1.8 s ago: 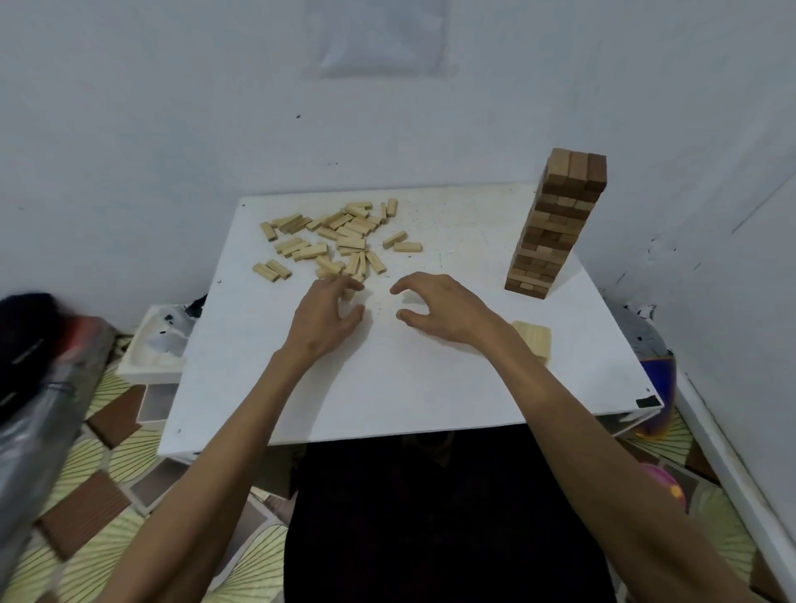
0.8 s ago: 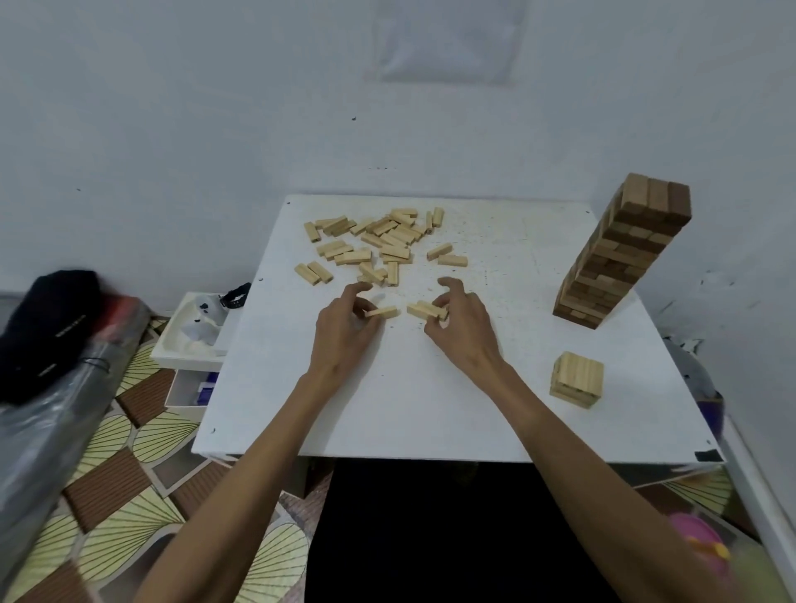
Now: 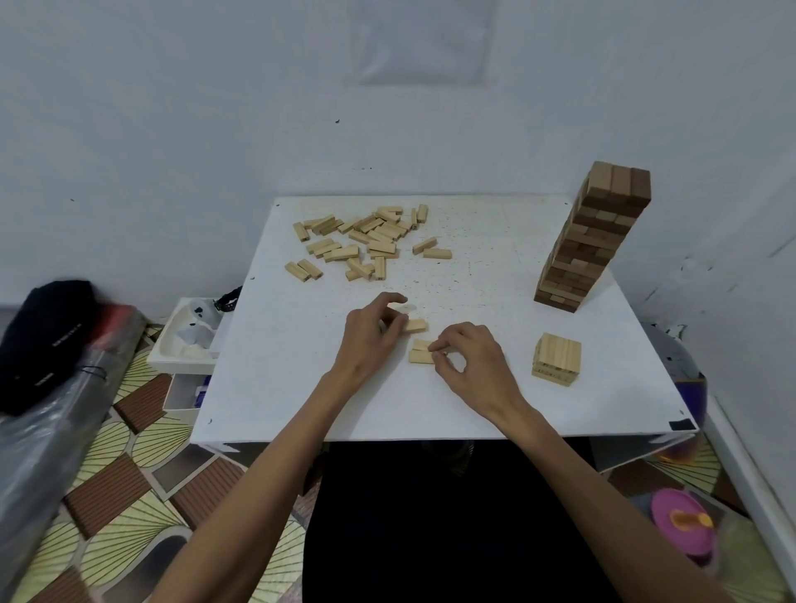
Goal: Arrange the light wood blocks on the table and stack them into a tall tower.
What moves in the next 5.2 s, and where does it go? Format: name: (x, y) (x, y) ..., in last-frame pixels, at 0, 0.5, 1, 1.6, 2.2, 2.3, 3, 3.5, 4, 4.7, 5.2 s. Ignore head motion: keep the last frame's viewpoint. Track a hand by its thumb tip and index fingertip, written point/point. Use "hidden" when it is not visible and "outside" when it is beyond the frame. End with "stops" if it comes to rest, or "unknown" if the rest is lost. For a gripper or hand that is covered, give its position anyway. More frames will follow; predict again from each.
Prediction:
light wood block: (414, 326) (415, 330) (418, 332) (425, 336) (428, 336) (429, 336) (429, 337) (428, 338) (450, 328) (556, 320) (565, 335)
light wood block: (423, 346) (426, 341) (431, 342) (430, 344) (428, 346) (429, 346) (429, 346) (428, 348) (450, 338) (556, 330) (565, 345)
light wood block: (420, 357) (425, 352) (429, 355) (429, 354) (428, 356) (429, 356) (429, 356) (428, 356) (449, 348) (556, 341) (564, 356)
left hand: (402, 317)/(404, 302) (414, 339)/(412, 311) (416, 340)/(412, 311) (426, 359)/(410, 317) (420, 362)/(415, 339) (420, 360)/(415, 335) (420, 359)/(414, 335) (416, 358)/(412, 337) (442, 357)/(435, 326) (547, 346)/(543, 313) (551, 363)/(552, 330)
right hand: (439, 355)/(434, 353) (436, 349)/(436, 348) (440, 346)/(444, 328) (441, 358)/(435, 327) (440, 360)/(434, 332) (440, 358)/(433, 331) (443, 360)/(434, 331) (444, 362)/(435, 334) (457, 359)/(454, 324) (560, 357)/(566, 319) (570, 370)/(577, 335)

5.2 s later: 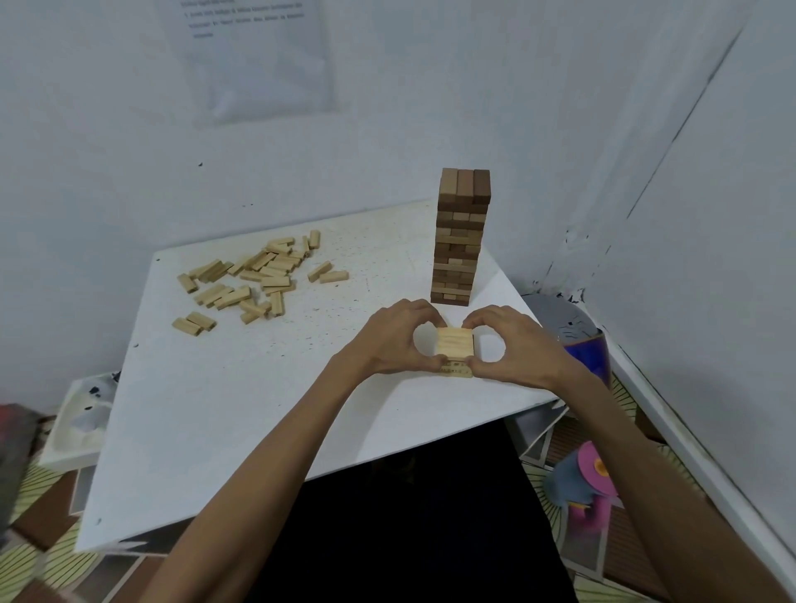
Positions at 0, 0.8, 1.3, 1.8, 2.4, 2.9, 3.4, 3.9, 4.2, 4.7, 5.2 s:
left hand: (446, 361)/(444, 329) (450, 363)/(445, 329) (448, 363)/(443, 329) (449, 364)/(444, 330) (441, 365)/(441, 327) (443, 366)/(440, 335) (446, 367)/(441, 329) (445, 359)/(442, 329) (444, 360)/(443, 329) (437, 353)/(430, 340) (415, 306)/(431, 299)
right hand: (464, 363)/(465, 329) (467, 365)/(466, 329) (467, 366)/(466, 331) (467, 366)/(468, 330) (464, 372)/(474, 325) (467, 371)/(473, 332) (470, 370)/(473, 327) (474, 362)/(473, 329) (473, 361)/(473, 329) (472, 364)/(473, 326) (500, 321)/(476, 309)

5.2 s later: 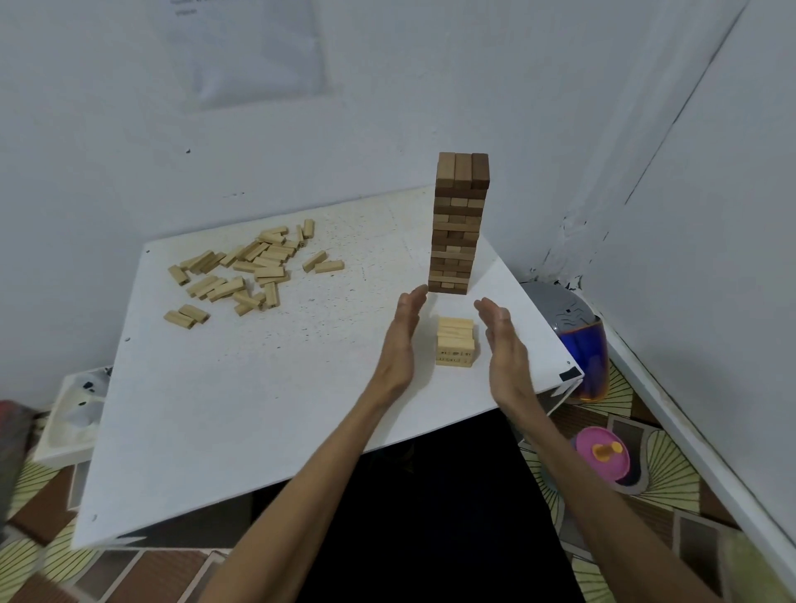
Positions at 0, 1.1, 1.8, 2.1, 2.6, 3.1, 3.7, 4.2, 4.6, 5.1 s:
light wood block: hidden hidden hidden hidden hidden hidden hidden (253, 306) (292, 356) (297, 358)
light wood block: (315, 261) (315, 261) (315, 261) (315, 261) (315, 261) (315, 261) (307, 262) (310, 286) (331, 364) (331, 364)
light wood block: (328, 266) (328, 266) (328, 266) (328, 266) (328, 266) (328, 266) (317, 267) (331, 318) (346, 368) (341, 373)
left hand: (413, 295)/(429, 288) (432, 315)/(431, 294) unknown
right hand: (500, 310)/(475, 298) (481, 318)/(478, 298) (479, 319)/(476, 299) (478, 320)/(476, 299) (447, 325)/(467, 293) (364, 317)/(371, 278) (335, 271)/(302, 243) (317, 295)/(305, 256) (337, 378)/(322, 308) (341, 360)/(333, 326)

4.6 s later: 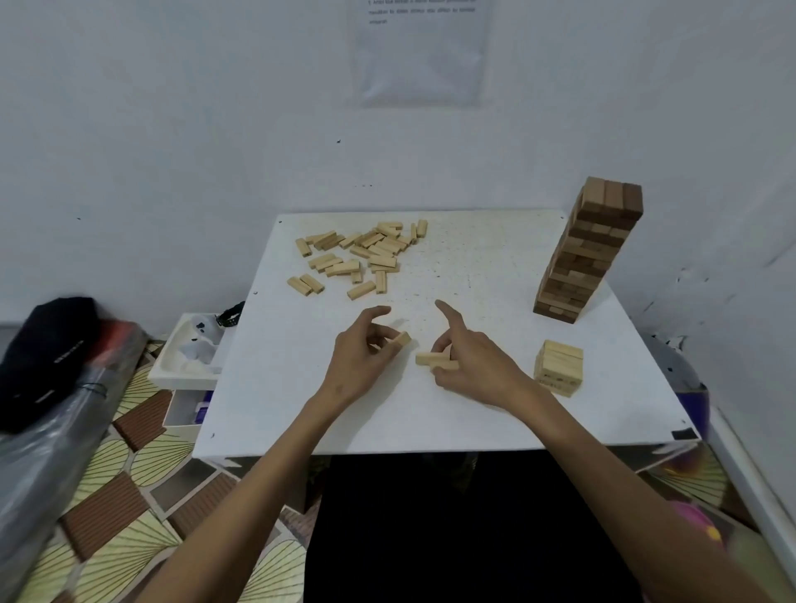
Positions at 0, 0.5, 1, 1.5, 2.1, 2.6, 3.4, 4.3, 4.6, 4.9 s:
light wood block: (398, 342) (402, 345) (408, 346) (429, 368) (426, 359) (426, 363) (441, 350) (551, 351) stops
light wood block: (432, 358) (431, 358) (440, 361) (440, 352) (437, 360) (436, 363) (453, 351) (566, 354) stops
light wood block: (445, 366) (438, 370) (444, 374) (451, 361) (449, 359) (447, 362) (465, 352) (579, 357) stops
left hand: (399, 340)/(391, 310) (402, 343)/(399, 325) (400, 354)/(401, 324) (421, 380)/(421, 329) (434, 376)/(432, 343) (435, 377)/(429, 346) (450, 367)/(449, 334) (560, 368)/(560, 337) stops
right hand: (436, 373)/(436, 303) (443, 357)/(441, 323) (453, 352)/(447, 337) (463, 365)/(456, 334) (440, 379)/(439, 340) (439, 377)/(439, 345) (457, 370)/(457, 336) (566, 374)/(568, 339) stops

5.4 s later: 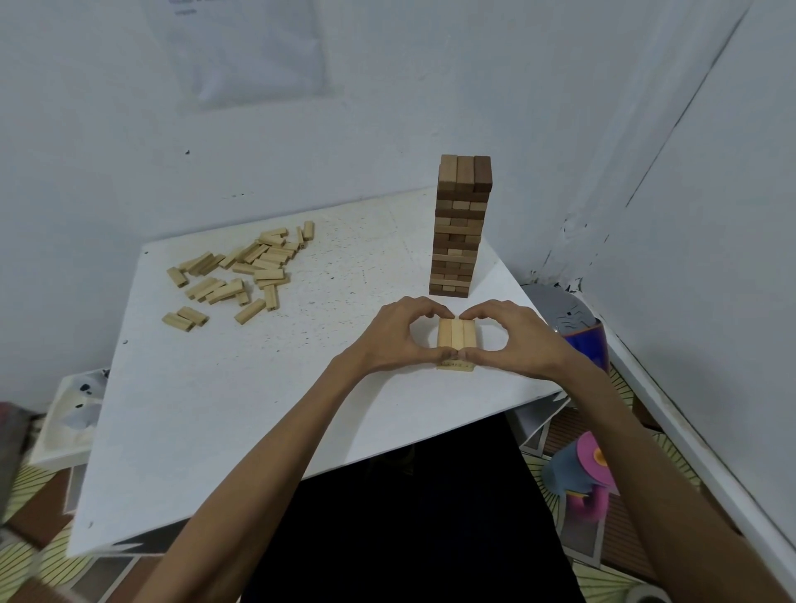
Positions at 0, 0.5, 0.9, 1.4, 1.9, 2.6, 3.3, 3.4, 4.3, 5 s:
light wood block: hidden hidden hidden hidden (227, 297) (234, 325) (300, 370) (302, 369) (314, 374) (322, 366)
light wood block: (271, 297) (271, 297) (271, 297) (271, 297) (273, 303) (275, 311) (312, 375) (313, 377) (321, 383) (327, 375)
light wood block: (250, 311) (250, 311) (250, 311) (250, 311) (246, 316) (271, 320) (318, 383) (318, 385) (321, 394) (327, 387)
left hand: (456, 351)/(451, 318) (415, 344)/(415, 302) (336, 339)/(339, 312) (240, 319)/(236, 301) (223, 301)/(222, 288) (230, 334)/(218, 314) (308, 395)/(295, 361) (315, 400)/(292, 361) (313, 400)/(308, 376) (318, 401)/(311, 370)
right hand: (461, 354)/(462, 315) (436, 347)/(435, 302) (354, 344)/(352, 315) (271, 345)/(271, 321) (252, 322)/(248, 305) (269, 328)/(269, 284) (315, 389)/(316, 335) (318, 390)/(312, 346) (324, 403)/(316, 368) (335, 396)/(325, 362)

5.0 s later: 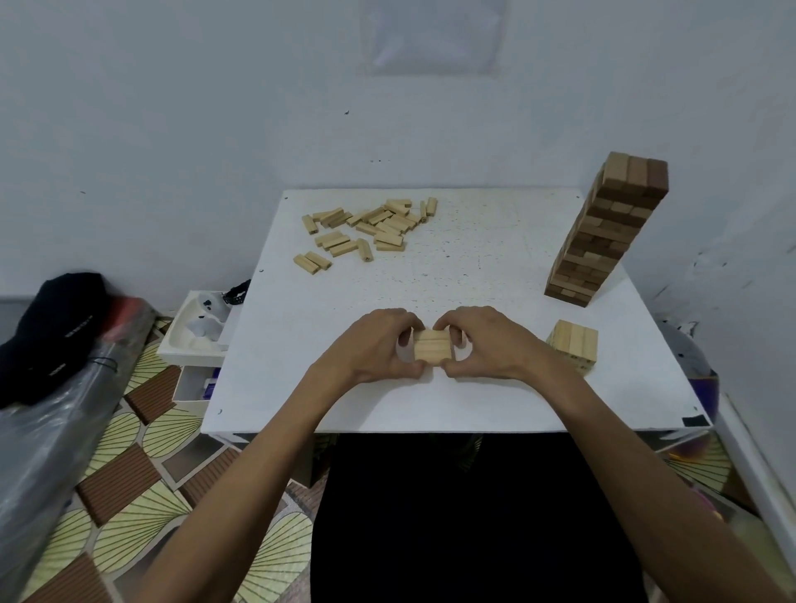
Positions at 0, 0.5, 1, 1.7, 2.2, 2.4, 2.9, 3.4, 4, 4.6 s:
light wood block: (433, 334) (518, 306) (582, 320) (585, 324) (585, 325) (585, 325) (583, 326) (583, 326) (587, 325) hidden
light wood block: (433, 344) (518, 317) (579, 330) (583, 334) (584, 336) (584, 336) (582, 336) (582, 336) (585, 335) hidden
light wood block: (433, 356) (517, 327) (579, 341) (580, 344) (582, 346) (582, 346) (580, 347) (579, 346) (583, 344) hidden
left hand: (424, 365)/(421, 335) (506, 337)/(502, 303) (567, 346)/(563, 311) (568, 350)/(569, 315) (569, 350)/(569, 315) (569, 352)/(568, 315) (568, 351)/(569, 315) (565, 351)/(566, 317) (544, 336)/(548, 289) (420, 295)/(425, 281)
right hand: (441, 365)/(435, 332) (520, 341)/(522, 303) (581, 353)/(588, 316) (586, 357)/(594, 319) (585, 358)/(595, 322) (583, 356)/(593, 320) (584, 356)/(592, 322) (583, 358)/(591, 325) (567, 339)/(577, 288) (438, 298)/(436, 271)

